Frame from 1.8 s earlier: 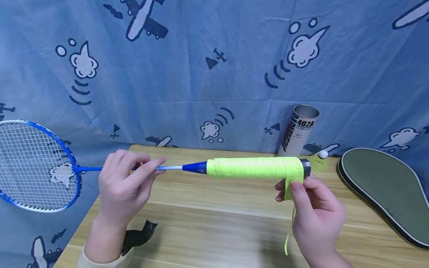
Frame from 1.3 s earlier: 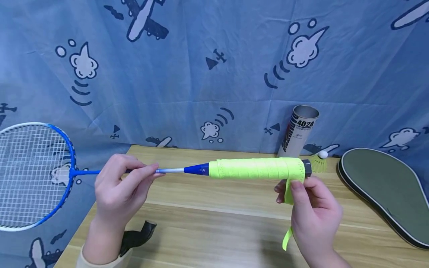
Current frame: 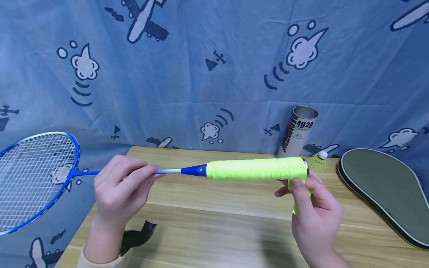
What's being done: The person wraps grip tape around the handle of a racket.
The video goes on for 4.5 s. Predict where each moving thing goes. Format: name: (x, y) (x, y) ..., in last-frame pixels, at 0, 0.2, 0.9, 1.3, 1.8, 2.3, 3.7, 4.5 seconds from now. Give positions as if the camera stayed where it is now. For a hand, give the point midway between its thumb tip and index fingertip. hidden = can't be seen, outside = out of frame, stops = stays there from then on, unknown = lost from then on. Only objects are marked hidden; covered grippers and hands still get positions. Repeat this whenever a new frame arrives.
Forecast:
blue and white badminton racket: (154, 171) (153, 168) (154, 171) (154, 170) (153, 171) (153, 176) (166, 183) (165, 187)
neon yellow grip tape: (257, 170) (256, 169) (254, 170) (255, 171) (251, 169) (252, 171) (260, 183) (270, 187)
left hand: (167, 169) (166, 167) (166, 168) (168, 167) (168, 168) (168, 171) (182, 186) (194, 188)
right hand: (296, 179) (296, 180) (296, 182) (298, 184) (295, 182) (294, 185) (310, 172) (310, 179)

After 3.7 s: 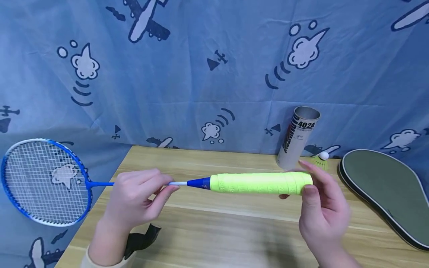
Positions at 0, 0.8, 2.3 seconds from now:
blue and white badminton racket: (166, 183) (165, 187) (200, 220)
neon yellow grip tape: (261, 183) (271, 187) (292, 226)
left hand: (183, 186) (194, 188) (198, 217)
right hand: (311, 173) (311, 179) (309, 226)

